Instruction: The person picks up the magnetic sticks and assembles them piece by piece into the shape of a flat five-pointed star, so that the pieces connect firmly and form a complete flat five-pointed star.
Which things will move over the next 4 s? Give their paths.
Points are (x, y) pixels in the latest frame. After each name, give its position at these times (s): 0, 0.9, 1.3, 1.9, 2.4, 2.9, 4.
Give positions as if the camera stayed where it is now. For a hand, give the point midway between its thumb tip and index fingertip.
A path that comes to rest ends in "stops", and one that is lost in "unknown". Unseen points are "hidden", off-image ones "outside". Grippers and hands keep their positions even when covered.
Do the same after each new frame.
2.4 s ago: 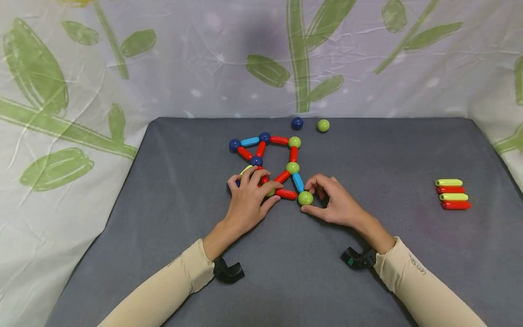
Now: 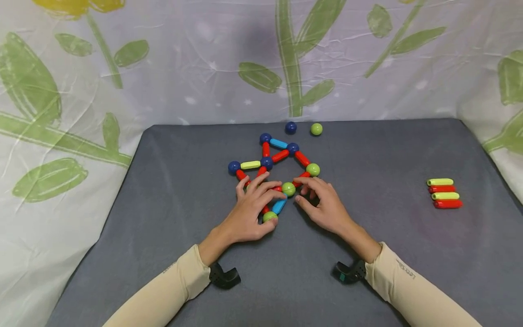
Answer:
yellow-green magnetic stick: (440, 182) (440, 182) (439, 182) (412, 173) (355, 171) (336, 176) (306, 197)
right hand: (287, 189) (422, 171) (435, 179) (405, 173) (348, 173) (329, 179) (300, 200)

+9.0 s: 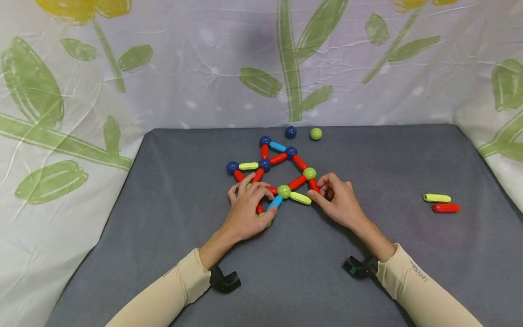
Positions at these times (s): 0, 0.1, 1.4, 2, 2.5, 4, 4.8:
magnetic stick and ball star assembly: (272, 178) (272, 178) (270, 178) (271, 177) (269, 176) (258, 171) (253, 176)
yellow-green magnetic stick: (301, 198) (301, 198) (301, 198) (301, 198) (301, 198) (286, 188) (277, 198)
red magnetic stick: (314, 187) (313, 186) (310, 190) (310, 190) (310, 190) (296, 178) (287, 187)
green magnetic ball: (315, 134) (315, 134) (315, 134) (316, 134) (311, 143) (303, 191) (292, 203)
left hand: (268, 204) (268, 204) (265, 202) (265, 202) (264, 201) (256, 194) (266, 196)
right hand: (307, 190) (307, 189) (312, 142) (307, 133) (305, 143) (294, 193) (283, 204)

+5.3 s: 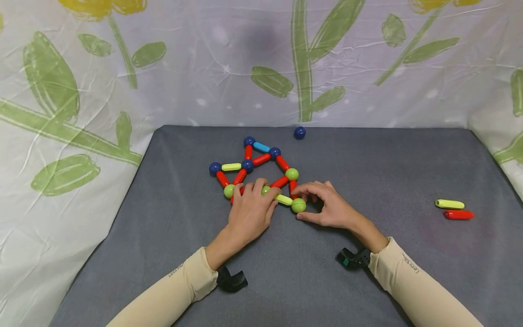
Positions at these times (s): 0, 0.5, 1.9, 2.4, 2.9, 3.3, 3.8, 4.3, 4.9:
magnetic stick and ball star assembly: (259, 177) (262, 177) (270, 176) (270, 176) (275, 175) stops
red magnetic stick: (293, 188) (297, 190) (299, 200) (298, 200) (293, 203) (285, 208) stops
green magnetic ball: (298, 205) (299, 207) (292, 215) (291, 216) (280, 215) (272, 216) stops
left hand: (272, 196) (273, 197) (265, 187) (285, 203) (282, 199) (277, 201) (280, 200) stops
right hand: (287, 206) (291, 205) (296, 186) (295, 187) (295, 190) (293, 194) (297, 191) (305, 186) (384, 189)

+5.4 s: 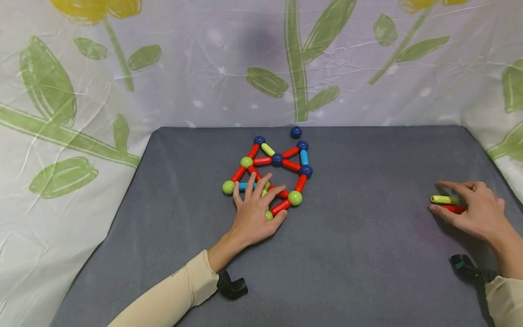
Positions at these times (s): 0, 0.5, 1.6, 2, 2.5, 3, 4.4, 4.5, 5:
yellow-green magnetic stick: (445, 199) (410, 188) (329, 191) (315, 199) (314, 199) (313, 200) (313, 200) (313, 200) (305, 204)
red magnetic stick: (454, 209) (454, 209) (454, 209) (454, 209) (454, 209) (454, 209) (320, 181) (320, 181) (312, 187)
right hand: (426, 192) (394, 188) (316, 192) (304, 201) (310, 195) (422, 198) (313, 185) (312, 186) (310, 182)

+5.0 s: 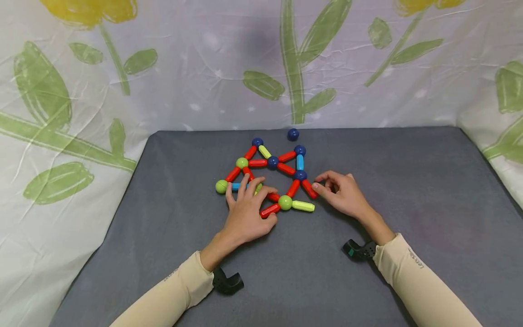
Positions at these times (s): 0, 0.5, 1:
magnetic stick and ball star assembly: (270, 179) (260, 178) (247, 176)
red magnetic stick: (270, 210) (251, 208) (236, 204)
yellow-green magnetic stick: (303, 206) (285, 213) (267, 210)
red magnetic stick: (309, 189) (296, 197) (278, 196)
left hand: (268, 202) (257, 202) (239, 200)
right hand: (307, 184) (307, 160) (287, 135)

